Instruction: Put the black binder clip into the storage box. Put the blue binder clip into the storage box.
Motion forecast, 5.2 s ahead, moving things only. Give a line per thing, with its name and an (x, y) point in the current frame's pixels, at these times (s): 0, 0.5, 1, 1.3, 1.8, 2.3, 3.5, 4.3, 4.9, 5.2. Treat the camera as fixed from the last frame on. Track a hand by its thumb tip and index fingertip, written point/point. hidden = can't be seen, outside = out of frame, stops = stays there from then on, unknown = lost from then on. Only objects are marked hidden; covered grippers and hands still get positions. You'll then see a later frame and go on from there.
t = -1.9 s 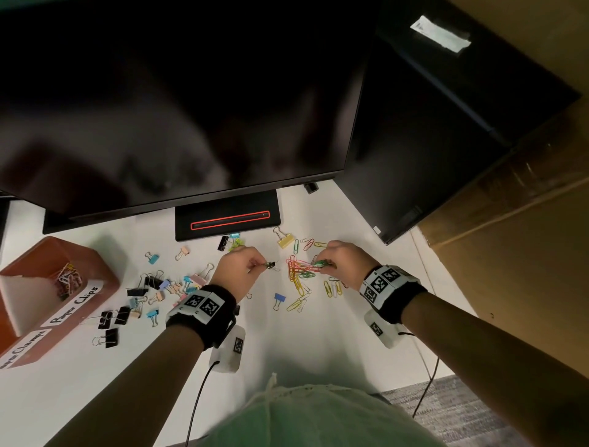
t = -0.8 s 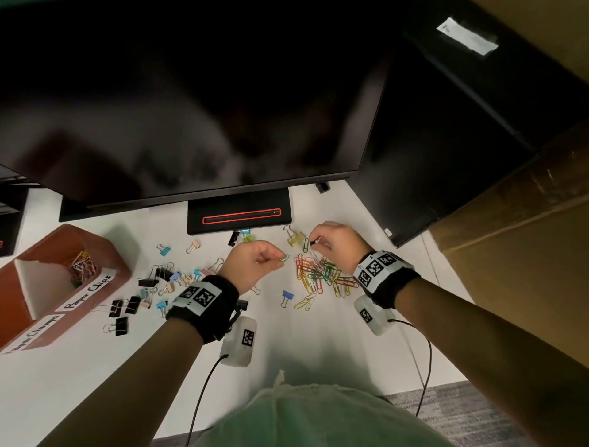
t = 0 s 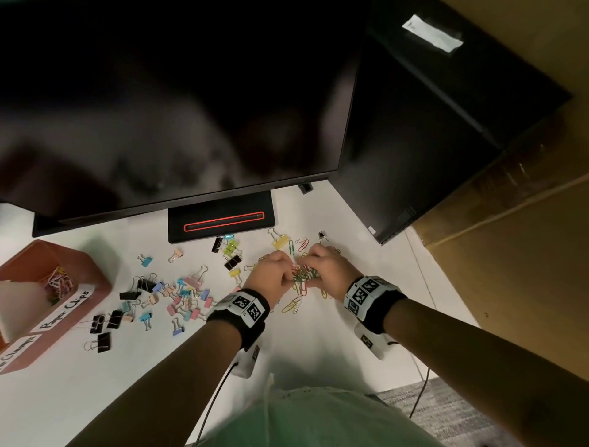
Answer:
bunch of colored paper clips: (302, 275) (296, 273) (294, 278) (294, 278) (294, 278) (294, 278) (295, 269) (251, 287) stops
left hand: (292, 282)/(289, 282) (286, 277)/(289, 267) (257, 277)/(257, 271) (107, 280)/(97, 276) (23, 292)/(20, 278) (210, 285)/(206, 259) (286, 275)/(289, 269) (219, 263)/(222, 257) (9, 294)/(10, 289) (30, 295)/(34, 280)
right hand: (308, 283)/(298, 258) (306, 268)/(303, 263) (296, 255)/(293, 255) (166, 257)/(165, 253) (5, 273)/(14, 260) (273, 290)/(271, 255) (301, 277)/(295, 263) (270, 254)/(268, 253) (12, 282)/(15, 274) (20, 288)/(24, 273)

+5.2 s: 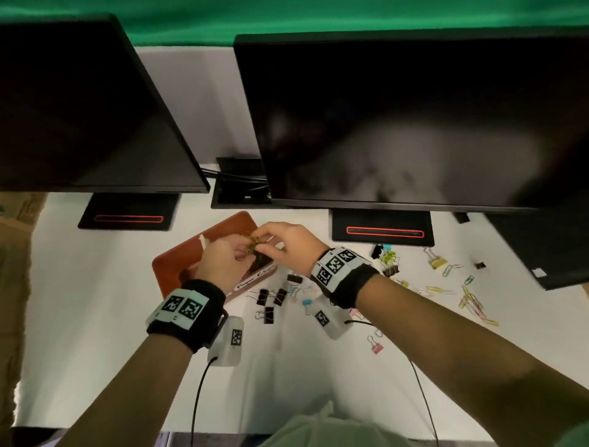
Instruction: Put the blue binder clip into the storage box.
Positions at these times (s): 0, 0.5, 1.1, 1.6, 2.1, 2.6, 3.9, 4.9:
bunch of colored paper clips: (472, 303) (472, 303) (505, 291) (491, 294) (481, 291) (486, 287) (487, 286) (475, 291)
left hand: (254, 255)/(255, 243) (438, 299)/(425, 286) (426, 307)/(421, 278) (442, 308)/(439, 276) (445, 295)/(442, 292) (431, 291)/(429, 288) (422, 292)/(426, 286) (414, 288)/(419, 280)
right hand: (259, 247)/(256, 235) (466, 284)/(456, 270) (489, 319)/(474, 287) (468, 310)/(459, 277) (455, 294)/(449, 288) (467, 287)/(463, 282) (469, 300)/(460, 284) (456, 294)/(449, 288)

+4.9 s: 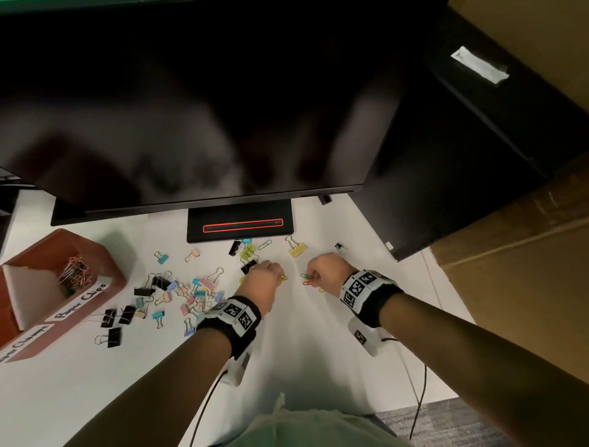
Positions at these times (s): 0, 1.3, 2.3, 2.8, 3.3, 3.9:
bunch of colored paper clips: (308, 279) (315, 286) (82, 262) (80, 276) stops
bunch of black binder clips: (118, 317) (118, 317) (118, 317) (118, 317) (118, 317) (112, 334)
left hand: (272, 281)/(280, 271) (258, 260)/(261, 245) (24, 275)/(24, 268) (26, 298)/(31, 271) (59, 324)/(64, 308) (111, 347)/(102, 321)
right hand: (311, 280)/(308, 274) (321, 281)/(317, 281) (72, 264)/(74, 265) (65, 278)/(67, 267) (120, 320)/(119, 298) (136, 314)/(131, 320)

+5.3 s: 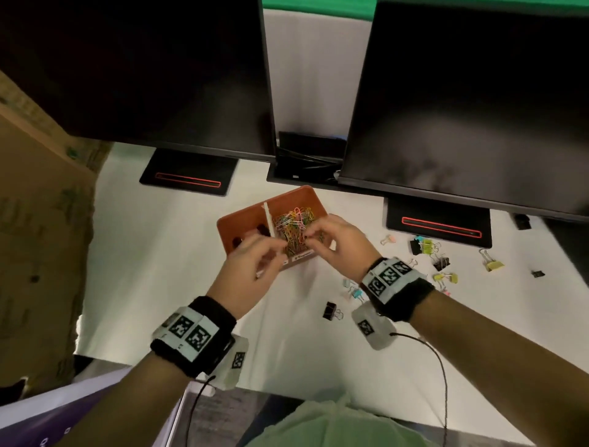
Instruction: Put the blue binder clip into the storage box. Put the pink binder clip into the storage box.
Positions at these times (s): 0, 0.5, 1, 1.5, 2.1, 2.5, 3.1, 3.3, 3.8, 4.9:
black binder clip: (329, 311) (331, 312) (337, 278) (368, 255) (347, 271) (280, 246) hidden hidden hidden hidden
bunch of pastel binder clips: (397, 280) (397, 280) (397, 280) (397, 280) (397, 280) (397, 280) (397, 280) (397, 280) (380, 283) (267, 246)
left hand: (281, 255)/(287, 245) (337, 320)/(336, 309) (348, 289)/(344, 265) (369, 260)/(374, 248) (355, 275)/(355, 274) (299, 248)/(296, 246) (325, 241)/(329, 237) (369, 291)/(370, 268) (365, 289)/(373, 281) (254, 240)/(257, 228)
right hand: (307, 243)/(304, 235) (353, 296)/(345, 290) (363, 287)/(360, 285) (387, 275)/(379, 269) (381, 267)/(373, 264) (330, 249)/(324, 247) (351, 247)/(349, 235) (392, 285)/(387, 258) (390, 290)/(380, 272) (277, 257)/(272, 242)

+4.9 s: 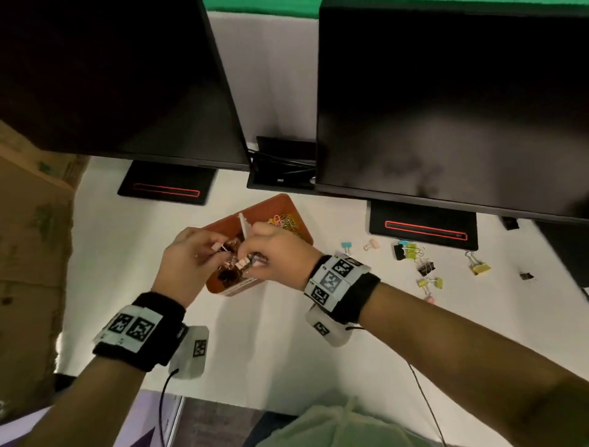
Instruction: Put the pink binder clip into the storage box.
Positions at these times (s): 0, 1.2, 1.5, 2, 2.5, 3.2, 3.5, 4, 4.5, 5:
bunch of black, green and teal binder clips: (406, 251) (406, 251) (406, 251) (406, 251) (406, 251) (406, 251) (404, 252) (393, 275) (391, 278) (403, 273)
blue binder clip: (369, 319) (369, 319) (369, 319) (369, 319) (369, 319) (369, 319) (369, 319) (370, 312) (377, 308) (382, 307)
left hand: (225, 256)/(228, 242) (358, 306)/(359, 265) (355, 303)/(361, 281) (339, 292)/(347, 284) (285, 268)/(290, 254) (289, 249)/(297, 233) (370, 300)/(381, 272) (379, 319)/(383, 289) (363, 304)/(368, 294) (378, 307)/(384, 293)
right hand: (247, 273)/(241, 258) (383, 317)/(370, 274) (383, 304)/(375, 294) (376, 296)/(371, 293) (322, 268)/(316, 264) (324, 262)/(322, 243) (399, 262)/(402, 236) (394, 282)/(389, 262) (394, 286)/(389, 266) (404, 279)/(396, 260)

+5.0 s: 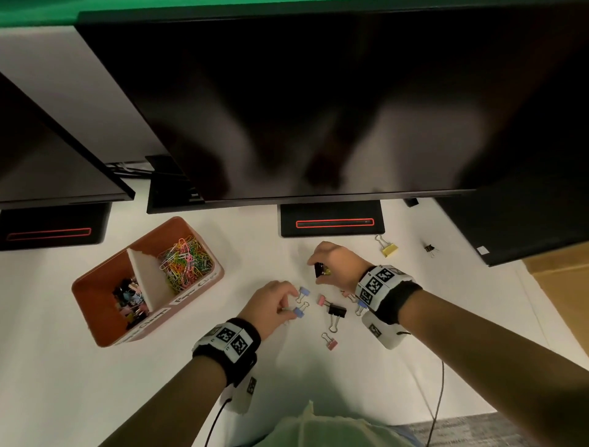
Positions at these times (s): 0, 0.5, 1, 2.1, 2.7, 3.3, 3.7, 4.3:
bunch of black, green and teal binder clips: (321, 270) (324, 296) (316, 296) hidden (135, 305) stops
blue binder clip: (298, 312) (293, 297) (272, 298) (247, 313) (268, 303) (281, 302) (297, 295) (347, 288)
pink binder clip: (331, 344) (331, 344) (331, 344) (331, 344) (331, 344) (329, 345) (332, 339) (361, 308)
left hand: (295, 313)/(299, 297) (296, 307)/(300, 289) (276, 309)/(277, 291) (158, 287)/(170, 278) (270, 310)/(275, 303) (280, 308)/(284, 302) (299, 304)/(298, 295) (351, 289)/(343, 286)
right hand: (316, 278)/(307, 260) (323, 304)/(318, 301) (314, 301)/(311, 300) (222, 294)/(215, 280) (328, 317)/(325, 314) (333, 344)/(332, 341) (336, 336)/(329, 333) (366, 312)/(358, 305)

